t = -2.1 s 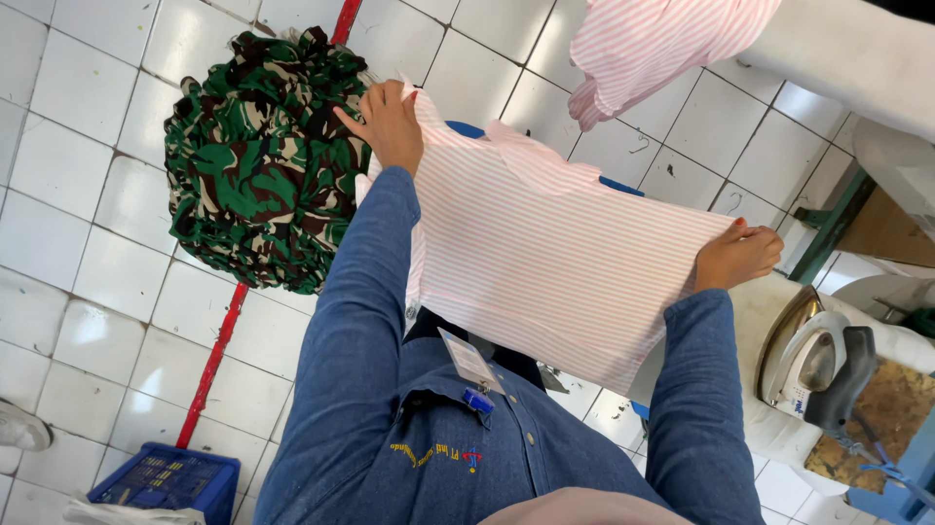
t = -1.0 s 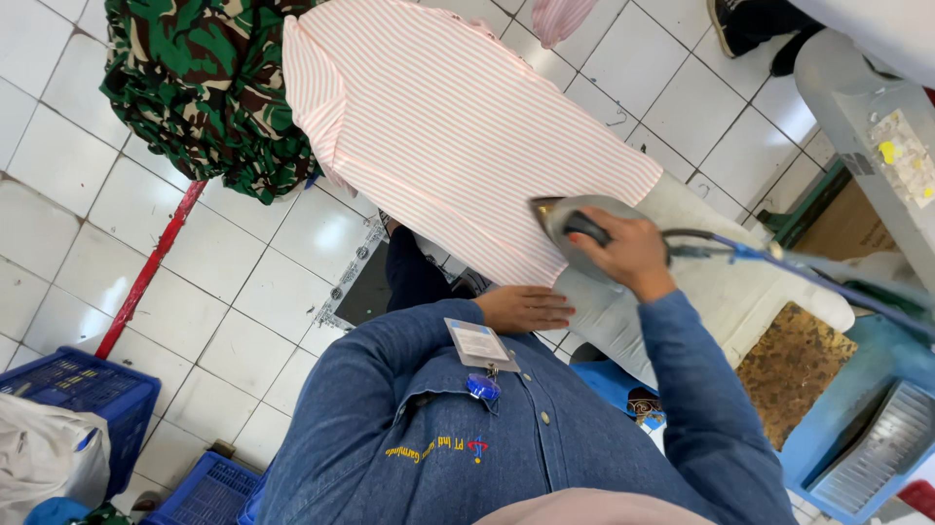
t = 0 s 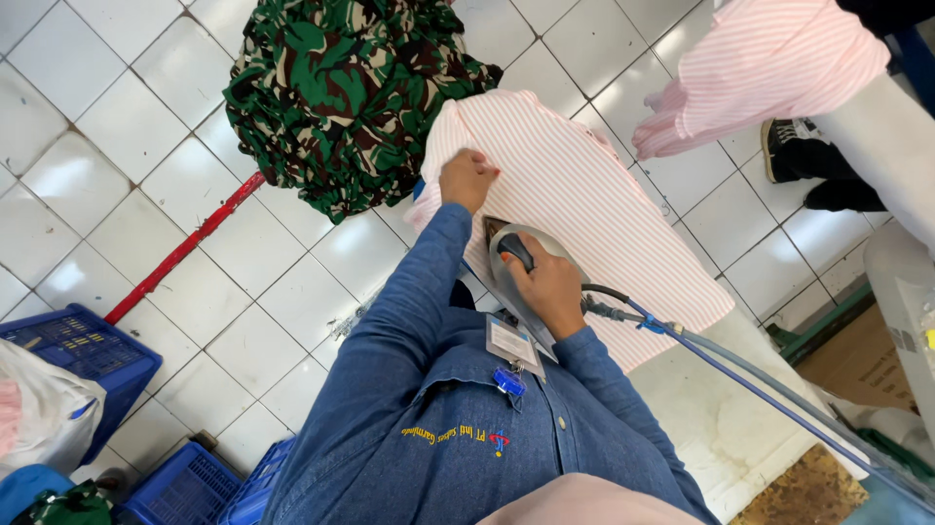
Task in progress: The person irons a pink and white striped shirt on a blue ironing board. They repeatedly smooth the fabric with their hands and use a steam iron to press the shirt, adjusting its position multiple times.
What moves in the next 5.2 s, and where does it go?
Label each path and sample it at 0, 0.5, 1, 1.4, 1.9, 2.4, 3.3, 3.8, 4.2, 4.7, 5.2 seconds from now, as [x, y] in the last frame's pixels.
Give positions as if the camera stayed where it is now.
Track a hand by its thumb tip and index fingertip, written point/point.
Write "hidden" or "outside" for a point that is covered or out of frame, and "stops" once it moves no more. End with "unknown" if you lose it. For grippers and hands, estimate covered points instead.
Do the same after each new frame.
pink and white striped shirt: [570, 211] [553, 206] [547, 227] [553, 220] [540, 207] [543, 209] [557, 227] stops
steam iron: [529, 270] [551, 261] [535, 182] [520, 184] [508, 246] [516, 270] [714, 327] [618, 320] [635, 397] [524, 271] [658, 294]
left hand: [498, 174]/[482, 166] [411, 179]/[403, 168] [445, 153]/[437, 150] [452, 217]/[444, 222] [408, 192]/[407, 192] [437, 145]/[435, 142] [576, 283]/[594, 246] [599, 413]/[622, 418] [500, 328]/[512, 320] [444, 209]/[436, 175] [543, 271]/[541, 228]
right hand: [508, 255]/[519, 235] [534, 249]/[550, 233] [513, 183]/[513, 158] [503, 175]/[508, 154] [487, 237]/[498, 216] [494, 279]/[499, 253] [754, 303]/[764, 298] [605, 311]/[603, 287] [625, 396]/[630, 372] [503, 267]/[511, 244] [683, 268]/[696, 259]

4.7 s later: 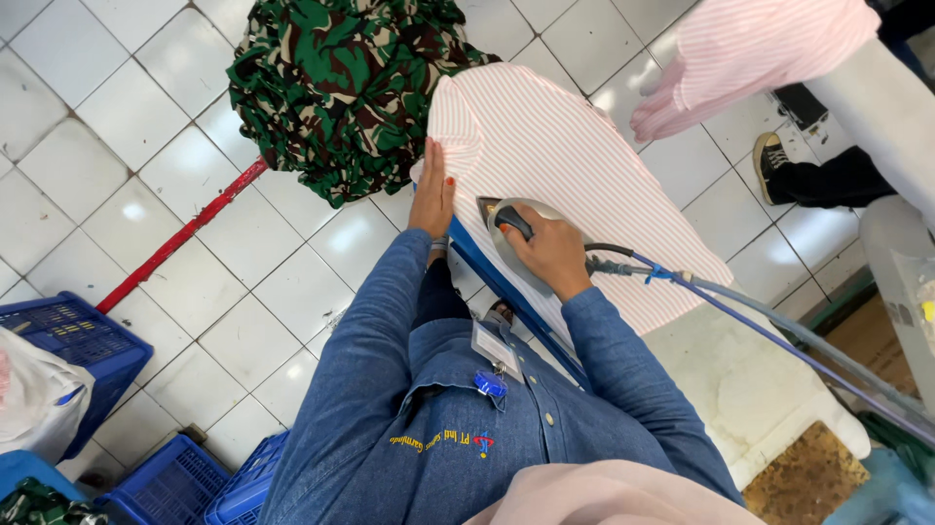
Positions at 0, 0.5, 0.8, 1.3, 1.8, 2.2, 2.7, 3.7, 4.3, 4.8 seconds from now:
pink and white striped shirt: [562, 190] [562, 190] [562, 190] [562, 190] [568, 208] [534, 198] [566, 201] stops
steam iron: [526, 236] [660, 262] [727, 323] [682, 391] [781, 408] [781, 408] [781, 408] [781, 408] [781, 408] [655, 291]
left hand: [448, 176]/[440, 143] [545, 241]/[543, 198] [598, 372]/[635, 357] [429, 269]/[416, 263] [500, 55]/[483, 70] [407, 90]/[395, 100] [557, 193]/[584, 170] [644, 259]/[670, 221] [551, 248]/[565, 209] [469, 125]/[468, 94]
right hand: [506, 230]/[514, 209] [684, 234]/[697, 228] [743, 305]/[750, 290] [676, 395]/[681, 376] [669, 296]/[680, 310] [593, 357]/[601, 370] [644, 252]/[681, 253] [673, 236]/[699, 219] [797, 349]/[859, 355] [639, 276]/[672, 264]

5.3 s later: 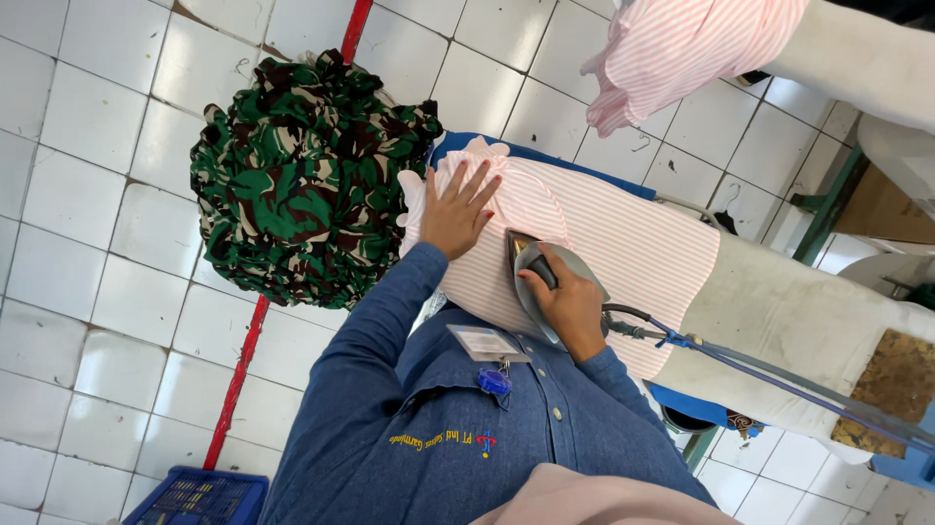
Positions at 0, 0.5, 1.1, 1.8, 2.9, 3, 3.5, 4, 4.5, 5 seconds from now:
steam iron: [548, 284] [566, 286] [612, 304] [626, 291] [624, 302] [616, 302] [629, 295] [664, 263] [726, 296] [747, 398]
left hand: [493, 209]/[503, 177] [489, 207]/[498, 173] [557, 229]/[577, 211] [537, 256]/[527, 257] [574, 218]/[592, 216] [574, 207]/[603, 201] [551, 226]/[577, 207] [549, 221]/[571, 201] [640, 379]/[681, 361] [530, 366]/[529, 360]
right hand: [521, 273]/[541, 246] [544, 272]/[562, 254] [600, 289]/[616, 278] [598, 293]/[609, 264] [594, 297]/[608, 279] [587, 289]/[602, 275] [593, 289]/[607, 273] [662, 229]/[680, 228] [681, 267]/[683, 249] [697, 354]/[694, 328]

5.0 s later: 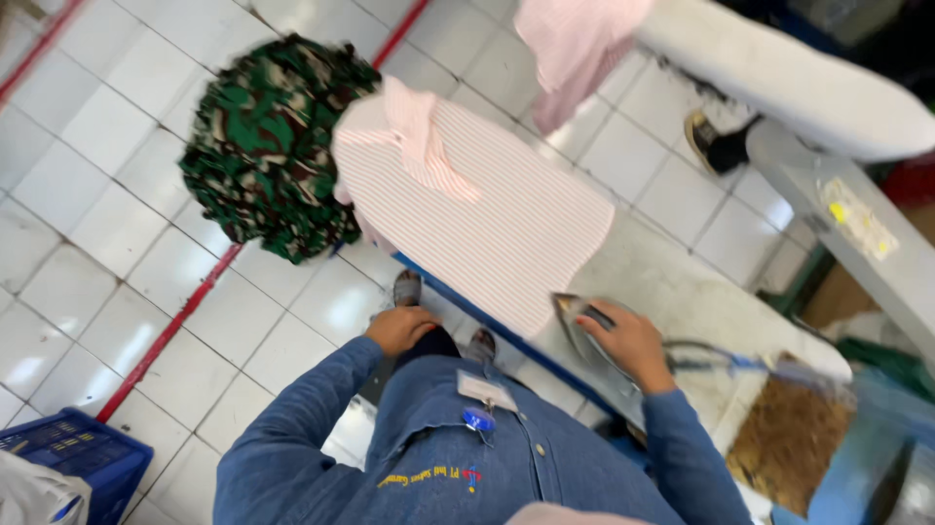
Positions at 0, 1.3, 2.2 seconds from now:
steam iron: [599, 335] [779, 397] [779, 397]
black clothes hanger: hidden outside [644, 5]
left hand: [435, 325]/[438, 325] outside [568, 225]/[559, 225]
right hand: [576, 315]/[587, 307] [532, 318]/[545, 306] [564, 298]/[604, 272]

